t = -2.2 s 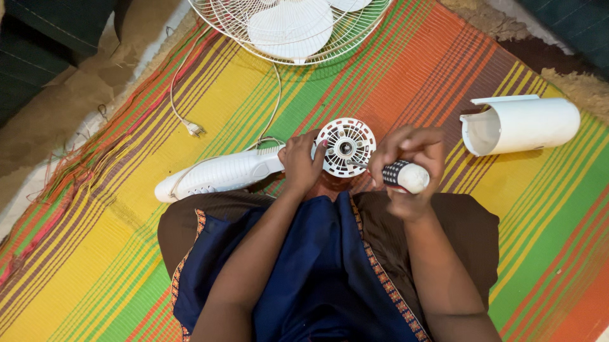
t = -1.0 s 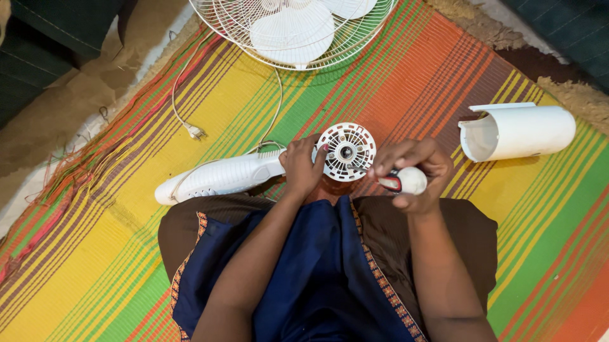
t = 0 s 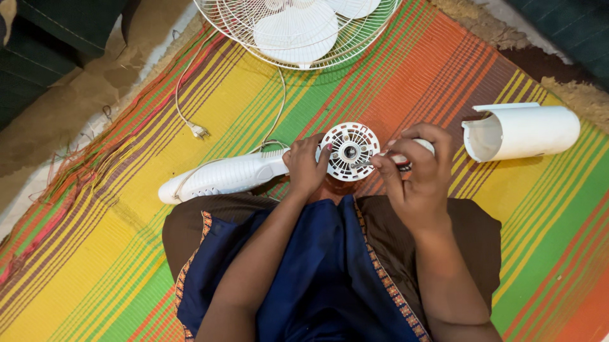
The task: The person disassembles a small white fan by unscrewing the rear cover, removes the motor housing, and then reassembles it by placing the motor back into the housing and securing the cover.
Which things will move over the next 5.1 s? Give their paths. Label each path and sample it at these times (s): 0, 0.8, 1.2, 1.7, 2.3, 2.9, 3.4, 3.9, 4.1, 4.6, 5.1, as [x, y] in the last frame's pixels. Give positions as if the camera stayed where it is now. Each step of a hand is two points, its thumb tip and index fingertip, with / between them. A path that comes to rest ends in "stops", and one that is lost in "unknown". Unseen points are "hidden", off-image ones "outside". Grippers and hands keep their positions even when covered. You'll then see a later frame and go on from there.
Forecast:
screwdriver with red, black and white handle: [402, 160] [389, 171] [392, 171] [383, 167] [376, 170] [377, 176] [378, 175] [377, 175] [369, 174] [376, 174] [379, 175]
white fan body with round vented motor housing: [348, 152] [350, 147] [353, 151] [351, 145] stops
left hand: [329, 147]/[324, 135] [331, 143]/[325, 129] [341, 145]/[339, 126] [368, 177]/[374, 158] [361, 180]/[374, 156] [362, 189]/[376, 159] [358, 182]/[379, 157] [362, 188]/[380, 156] [366, 185]/[374, 151] [363, 185]/[373, 153] [359, 185]/[374, 159]
right hand: [373, 154]/[395, 138] [391, 192]/[423, 165] [377, 168]/[427, 189] [368, 177]/[412, 165] [360, 187]/[396, 159] [359, 192]/[391, 165] [358, 186]/[403, 170] [357, 179]/[402, 175] [366, 204]/[382, 163] [363, 193]/[396, 168] [360, 183]/[406, 182]

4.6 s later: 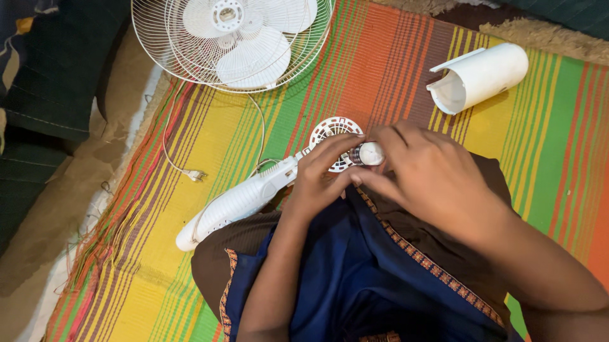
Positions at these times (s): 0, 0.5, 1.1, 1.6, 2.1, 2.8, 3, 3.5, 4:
right hand: [358, 173]/[379, 142] [353, 166]/[393, 152] [338, 162]/[373, 144] [348, 161]/[385, 144] [351, 158]/[392, 143] [346, 157]/[387, 146] [358, 177]/[366, 143] [349, 157]/[377, 139] [344, 162]/[373, 144]

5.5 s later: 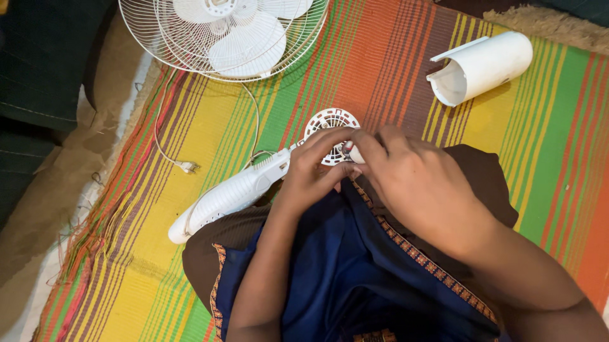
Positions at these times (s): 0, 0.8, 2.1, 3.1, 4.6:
screwdriver with red, black and white handle: [354, 151] [297, 132] [299, 140] stops
left hand: [352, 167]/[352, 131] [317, 146]/[292, 105] [317, 150]/[297, 117] stops
right hand: [358, 169]/[363, 136] [373, 122]/[380, 97] [355, 137]/[360, 125] [326, 156]/[327, 145] [326, 147]/[328, 141]

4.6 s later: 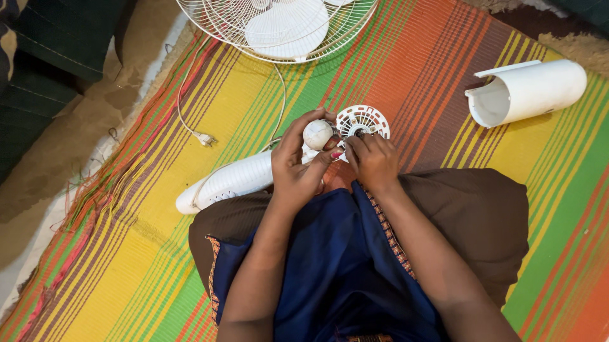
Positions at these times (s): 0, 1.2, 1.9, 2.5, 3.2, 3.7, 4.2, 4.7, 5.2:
screwdriver with red, black and white handle: [321, 137] [325, 137] [329, 138] [328, 139] [328, 138] [327, 139] [328, 136] [329, 138] [358, 136]
white fan body with round vented motor housing: [362, 129] [364, 129] [361, 132] [361, 133] [362, 132] [361, 132] [361, 131] [359, 131] [344, 149]
left hand: [339, 150]/[321, 111] [343, 151]/[325, 111] [347, 150]/[331, 113] [347, 151]/[329, 112] [348, 151]/[330, 112] [347, 151]/[330, 113] [345, 149]/[326, 107] [358, 145]/[333, 108] [357, 152]/[354, 118]
right hand: [347, 145]/[350, 139] [352, 151]/[351, 141] [369, 145]/[368, 138] [369, 145]/[368, 137] [350, 157]/[350, 145] [350, 157]/[349, 144] [350, 158]/[349, 144] [349, 160]/[351, 150] [390, 153]/[396, 125]

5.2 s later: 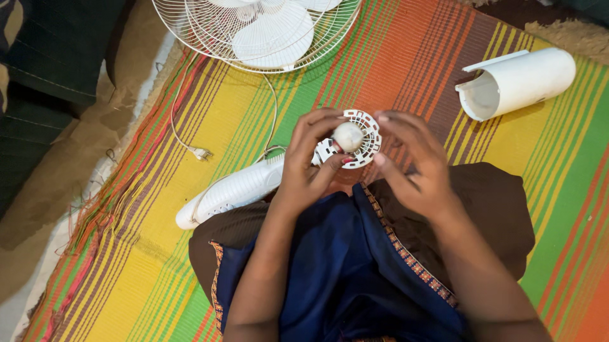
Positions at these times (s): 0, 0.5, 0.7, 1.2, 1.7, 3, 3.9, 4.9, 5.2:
screwdriver with red, black and white handle: [345, 140] [343, 145] [345, 143] [357, 145] [361, 145] [359, 137] [351, 148] [354, 150] [363, 142]
white fan body with round vented motor housing: [356, 143] [356, 143] [356, 143] [340, 141] [342, 140] [340, 148] [342, 142] [342, 133] [347, 130]
left hand: [345, 155]/[339, 123] [345, 161]/[342, 120] [349, 155]/[334, 119] [350, 158]/[341, 128] [348, 158]/[340, 125] [356, 165]/[343, 128] [353, 154]/[348, 127] [345, 162]/[343, 134] [349, 163]/[347, 134]
right hand: [378, 154]/[381, 126] [337, 157]/[338, 130] [333, 159]/[341, 126] [332, 149]/[367, 127] [341, 144]/[371, 134] [347, 138]/[365, 125] [362, 164]/[352, 138] [352, 171]/[345, 136] [342, 150]/[364, 122]

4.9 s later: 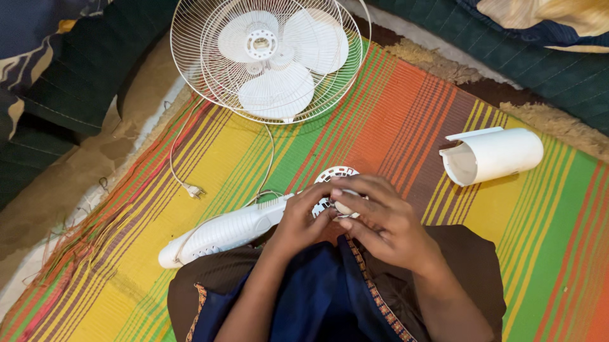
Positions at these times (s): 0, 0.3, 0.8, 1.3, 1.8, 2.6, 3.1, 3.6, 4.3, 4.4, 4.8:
left hand: [335, 211]/[336, 185] [340, 212]/[340, 185] [341, 213]/[341, 186] [341, 213]/[339, 184] [340, 209]/[340, 182] [339, 208]/[341, 188] [339, 207]/[345, 186] [341, 206]/[343, 186] [339, 208]/[343, 186] [340, 205]/[341, 181] [328, 226]/[315, 165]
right hand: [343, 222]/[340, 192] [335, 202]/[356, 179] [344, 210]/[354, 184] [341, 215]/[351, 189] [350, 213]/[349, 189] [345, 215]/[355, 183] [341, 211]/[353, 179] [338, 209]/[353, 179] [347, 216]/[345, 181] [358, 221]/[340, 188] [333, 197]/[361, 180]

